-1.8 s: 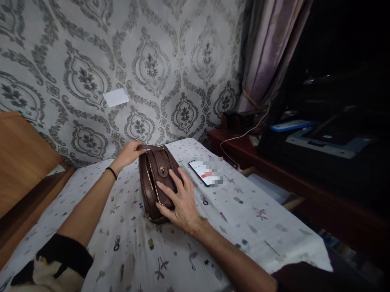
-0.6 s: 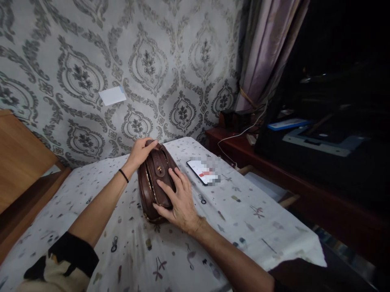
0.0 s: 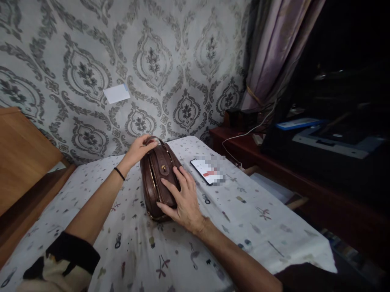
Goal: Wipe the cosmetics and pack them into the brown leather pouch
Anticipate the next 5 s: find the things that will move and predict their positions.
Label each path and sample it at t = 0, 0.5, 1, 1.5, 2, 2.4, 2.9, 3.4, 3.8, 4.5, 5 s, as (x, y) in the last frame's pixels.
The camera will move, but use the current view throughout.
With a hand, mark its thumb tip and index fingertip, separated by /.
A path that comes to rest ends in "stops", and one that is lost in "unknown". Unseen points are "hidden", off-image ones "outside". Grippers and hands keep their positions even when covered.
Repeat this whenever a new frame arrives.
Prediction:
left hand: (158, 143)/(152, 146) (148, 148)/(144, 153) (151, 149)/(148, 157) (167, 146)/(166, 148) (168, 145)/(162, 153) (160, 152)/(156, 150) (148, 158)/(143, 162) (155, 155)/(149, 161) (171, 149)/(167, 154) (168, 147)/(163, 153) (171, 150)/(164, 156)
right hand: (159, 200)/(161, 180) (160, 199)/(161, 181) (160, 199)/(161, 181) (162, 199)/(164, 180) (163, 196)/(165, 178) (165, 195)/(166, 178) (162, 200)/(162, 181) (166, 194)/(165, 178) (174, 185)/(169, 172) stops

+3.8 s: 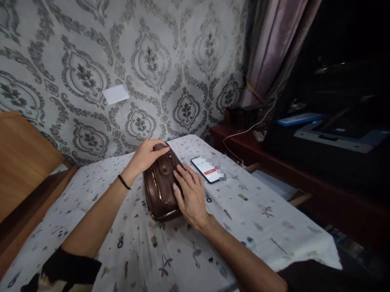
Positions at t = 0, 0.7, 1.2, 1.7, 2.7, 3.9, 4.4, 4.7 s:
left hand: (171, 148)/(167, 152) (168, 145)/(163, 152) (171, 148)/(164, 154) (152, 157)/(144, 163) (173, 155)/(165, 159) (151, 166)/(144, 173) (155, 173)/(150, 179) (163, 171)/(161, 168)
right hand: (175, 184)/(170, 170) (175, 184)/(171, 169) (174, 186)/(171, 170) (158, 204)/(152, 190) (183, 183)/(177, 171) (161, 204)/(155, 192) (164, 200)/(156, 193) (184, 184)/(183, 170)

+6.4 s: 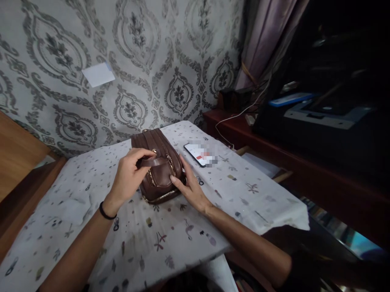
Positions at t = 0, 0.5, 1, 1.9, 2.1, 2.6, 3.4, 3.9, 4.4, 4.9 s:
left hand: (147, 163)/(157, 157) (163, 162)/(168, 160) (164, 166)/(169, 166) (166, 164)/(166, 167) (166, 164)/(166, 167) (167, 163)/(168, 166) (169, 170)/(171, 169) (169, 175)/(174, 179) (169, 182)/(175, 186) (148, 170)/(153, 161)

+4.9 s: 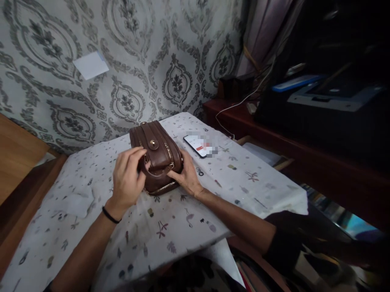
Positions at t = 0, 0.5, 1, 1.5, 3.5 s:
left hand: (148, 162)/(152, 153) (141, 157)/(146, 156) (148, 180)/(157, 176) (150, 189)/(159, 182) unknown
right hand: (164, 169)/(174, 148) (158, 173)/(175, 146) (158, 172)/(174, 147) (161, 175)/(173, 146) (179, 145)/(169, 143)

